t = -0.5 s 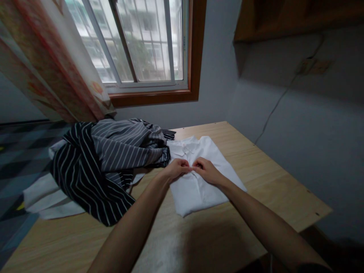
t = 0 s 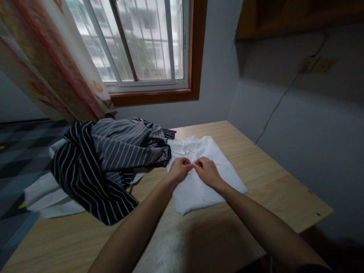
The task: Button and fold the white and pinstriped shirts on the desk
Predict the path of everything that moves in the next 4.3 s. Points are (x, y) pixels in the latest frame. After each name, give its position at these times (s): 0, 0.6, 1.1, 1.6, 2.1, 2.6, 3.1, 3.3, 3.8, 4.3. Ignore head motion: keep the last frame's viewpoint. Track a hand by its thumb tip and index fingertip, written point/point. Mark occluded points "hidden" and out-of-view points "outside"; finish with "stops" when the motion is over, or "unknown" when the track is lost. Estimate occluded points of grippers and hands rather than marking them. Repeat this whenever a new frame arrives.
white button-up shirt: (205, 173) (204, 173) (201, 164) (201, 153) (201, 154) (201, 153) (201, 152) (201, 151) stops
left hand: (196, 165)/(190, 168) (192, 167)/(192, 165) (182, 157)/(183, 157) (196, 169)/(195, 167) (195, 178)/(192, 173) (192, 173)/(190, 176) (193, 170)/(192, 172) (194, 167)/(194, 170) (193, 164)/(195, 166) (192, 165)/(195, 166)
right hand: (195, 165)/(195, 168) (193, 164)/(194, 166) (191, 179)/(193, 165) (201, 159)/(199, 157) (197, 175)/(196, 176) (197, 173)/(197, 175) (197, 169)/(197, 172) (197, 167)/(198, 169) stops

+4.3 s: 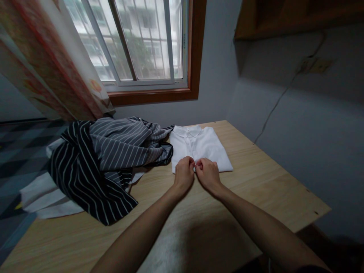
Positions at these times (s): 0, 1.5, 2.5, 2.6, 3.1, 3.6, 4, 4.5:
left hand: (191, 164)/(194, 165) (192, 165)/(192, 167) (191, 165)/(192, 166) (188, 162)/(190, 163) (192, 165)/(193, 165) (189, 164)/(190, 165) (181, 159)/(181, 158) (187, 163)/(187, 160)
right hand: (197, 165)/(197, 167) (197, 165)/(196, 167) (202, 162)/(201, 161) (206, 158)/(207, 157) (213, 155)/(219, 148) (214, 155)/(218, 148) (213, 171)/(212, 154) (223, 150)/(223, 152)

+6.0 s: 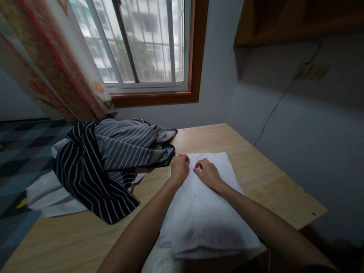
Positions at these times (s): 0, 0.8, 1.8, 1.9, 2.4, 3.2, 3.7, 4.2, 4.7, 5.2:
white button-up shirt: (204, 200) (201, 195) (200, 195) (200, 194) (203, 186) (201, 171) stops
left hand: (187, 160)/(188, 162) (188, 163)/(189, 164) (189, 164)/(192, 163) (188, 164)/(191, 163) (185, 157)/(189, 157) (192, 170)/(192, 169) (192, 169)/(192, 171) (194, 170)/(193, 168) (195, 170)/(192, 171) (185, 163)/(183, 159)
right hand: (195, 168)/(195, 168) (192, 163)/(193, 164) (194, 163)/(193, 165) (194, 164)/(193, 166) (199, 187)/(197, 173) (196, 170)/(196, 169) (196, 168)/(197, 170) (197, 169)/(195, 171) (198, 168)/(198, 169) (217, 157)/(221, 152)

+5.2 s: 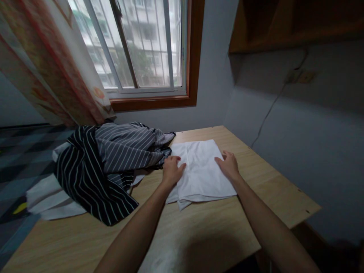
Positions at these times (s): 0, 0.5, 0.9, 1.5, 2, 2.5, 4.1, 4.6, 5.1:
white button-up shirt: (200, 171) (199, 175) (203, 138) (196, 199) (200, 176) (200, 195) (210, 201) (166, 137) (104, 157)
left hand: (183, 165)/(181, 161) (184, 158)/(181, 155) (170, 112)/(173, 106) (180, 158)/(173, 153) (177, 143)/(174, 127) (188, 169)/(183, 165) (178, 185)/(175, 167) (133, 127)/(125, 110) (103, 138)/(99, 131)
right hand: (215, 158)/(219, 153) (213, 157)/(210, 158) (230, 115)/(227, 114) (220, 153)/(220, 155) (221, 132)/(227, 117) (204, 155)/(208, 151) (240, 163)/(235, 158) (181, 131)/(185, 114) unknown

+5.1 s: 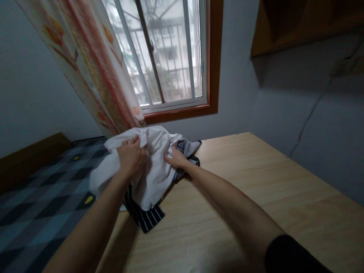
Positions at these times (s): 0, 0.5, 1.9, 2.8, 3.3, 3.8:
white button-up shirt: (147, 161) (149, 163) (146, 163) (148, 163) (165, 160) (183, 158)
left hand: (146, 146)/(143, 140) (155, 161)/(145, 149) unknown

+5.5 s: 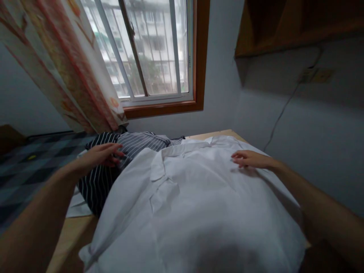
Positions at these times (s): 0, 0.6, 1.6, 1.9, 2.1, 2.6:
white button-up shirt: (196, 205) (201, 194) (199, 196) (201, 200) (201, 199) (211, 186)
left hand: (128, 139)/(127, 140) (155, 137)/(151, 136) (140, 190)/(124, 178) (137, 185)/(128, 175) (124, 169)/(125, 168) (127, 138)/(111, 130)
right hand: (232, 163)/(230, 162) (212, 178)/(214, 166) (250, 176)/(257, 168) (252, 176)/(262, 172) (234, 183)/(235, 168) (192, 204)/(193, 183)

